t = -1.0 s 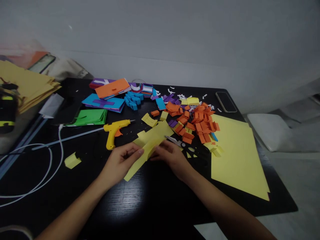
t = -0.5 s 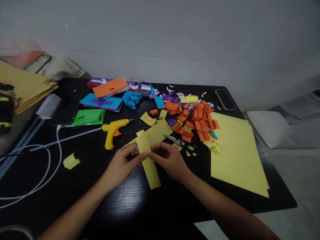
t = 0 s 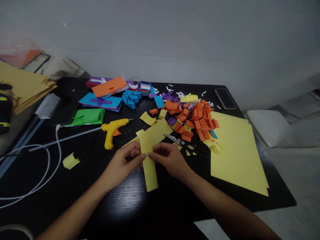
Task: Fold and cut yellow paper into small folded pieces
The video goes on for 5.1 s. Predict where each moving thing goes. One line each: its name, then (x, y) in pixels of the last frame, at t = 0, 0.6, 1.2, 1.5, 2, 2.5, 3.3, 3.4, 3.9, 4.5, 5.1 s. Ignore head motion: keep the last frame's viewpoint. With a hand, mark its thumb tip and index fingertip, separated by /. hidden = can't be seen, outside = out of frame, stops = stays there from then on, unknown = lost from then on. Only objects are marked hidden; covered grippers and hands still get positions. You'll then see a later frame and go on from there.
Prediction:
right hand: (148, 155)/(151, 155) (152, 153)/(152, 153) (148, 153)/(152, 155) (147, 154)/(151, 155) (148, 153)/(149, 153) (150, 150)/(151, 152) stops

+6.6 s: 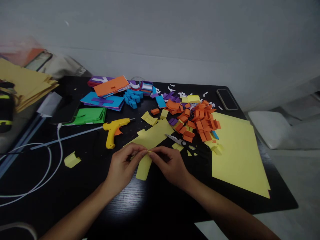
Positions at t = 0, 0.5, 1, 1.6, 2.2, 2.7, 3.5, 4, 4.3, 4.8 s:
narrow yellow paper strip: (144, 165) (144, 166) (144, 164) (145, 167) (147, 159) (148, 165) (150, 167) stops
left hand: (144, 151)/(146, 152) (145, 151)/(146, 152) (144, 149)/(144, 148) (148, 153)/(151, 149) (149, 153)/(152, 156) (149, 153)/(148, 146) (148, 154)/(147, 156) stops
right hand: (148, 154)/(146, 155) (150, 153)/(146, 154) (149, 156)/(146, 154) (149, 156)/(148, 150) (151, 151)/(150, 151) (149, 153)/(150, 149) (148, 154)/(149, 152) (148, 153)/(150, 155) stops

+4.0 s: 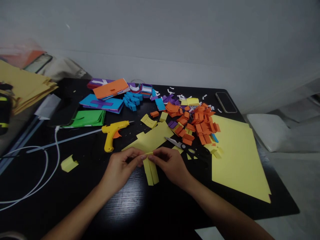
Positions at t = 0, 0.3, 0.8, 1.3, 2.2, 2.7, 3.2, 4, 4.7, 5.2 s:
right hand: (148, 156)/(150, 158) (147, 157)/(150, 159) (147, 158)/(150, 159) (148, 156)/(149, 158) (150, 155)/(149, 161) (150, 155)/(149, 151) (152, 153)/(145, 152) (150, 155)/(147, 150) (151, 156)/(148, 152) (150, 155)/(149, 153)

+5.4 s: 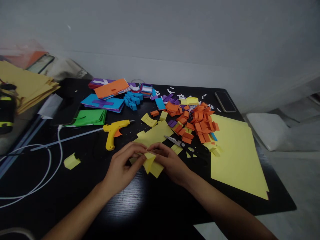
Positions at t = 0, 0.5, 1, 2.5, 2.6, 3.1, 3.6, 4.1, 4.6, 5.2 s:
narrow yellow paper strip: (152, 164) (149, 161) (152, 167) (146, 166) (146, 165) (140, 166) (139, 166) (139, 167) (146, 172) (141, 174)
left hand: (144, 155)/(148, 154) (142, 155)/(146, 153) (143, 156)/(149, 155) (148, 155)/(150, 157) (148, 154)/(151, 158) (146, 152)/(146, 160) (145, 154)/(144, 160) (145, 152)/(145, 160) (145, 153)/(145, 149) (143, 152)/(144, 152)
right hand: (149, 154)/(150, 151) (146, 164)/(149, 151) (151, 152)/(148, 151) (152, 151)/(151, 148) (151, 151)/(150, 148) (148, 158)/(145, 153) (148, 161)/(144, 157) (148, 158)/(145, 156) (150, 154)/(149, 150) (150, 168)/(140, 169)

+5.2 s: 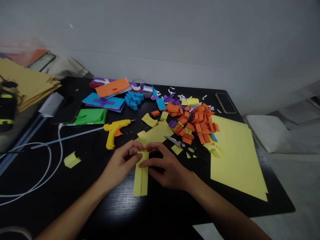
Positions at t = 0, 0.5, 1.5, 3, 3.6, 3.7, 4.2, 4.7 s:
narrow yellow paper strip: (142, 173) (148, 169) (147, 166) (146, 167) (145, 168) (146, 168) (143, 172) (147, 177)
left hand: (143, 152)/(144, 152) (144, 153)/(147, 151) (146, 155)/(146, 155) (146, 156)/(147, 155) (146, 155)/(147, 154) (146, 156)/(147, 154) (147, 159)/(146, 159) (149, 160)/(145, 159)
right hand: (150, 168)/(140, 168) (152, 157)/(149, 157) (150, 161)/(147, 156) (151, 161)/(147, 158) (151, 162)/(148, 158) (151, 161)/(148, 158) (150, 162)/(147, 160) (151, 161)/(146, 160)

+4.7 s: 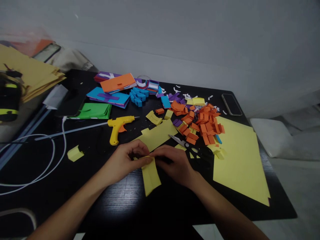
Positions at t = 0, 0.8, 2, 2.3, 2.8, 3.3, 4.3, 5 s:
narrow yellow paper strip: (150, 175) (150, 173) (155, 168) (153, 166) (151, 168) (145, 182) (153, 151) (151, 151)
left hand: (152, 158)/(149, 157) (152, 159)/(151, 155) (148, 156)/(152, 155) (149, 152)/(150, 151) (147, 153)/(148, 153) (150, 158)/(152, 157) (147, 158)/(153, 149) (145, 154)/(148, 153)
right hand: (154, 159)/(149, 157) (153, 162)/(149, 159) (153, 164)/(149, 159) (153, 162)/(152, 157) (159, 159)/(153, 158) (150, 165)/(155, 160) (164, 145)/(169, 147) (159, 148)/(157, 142)

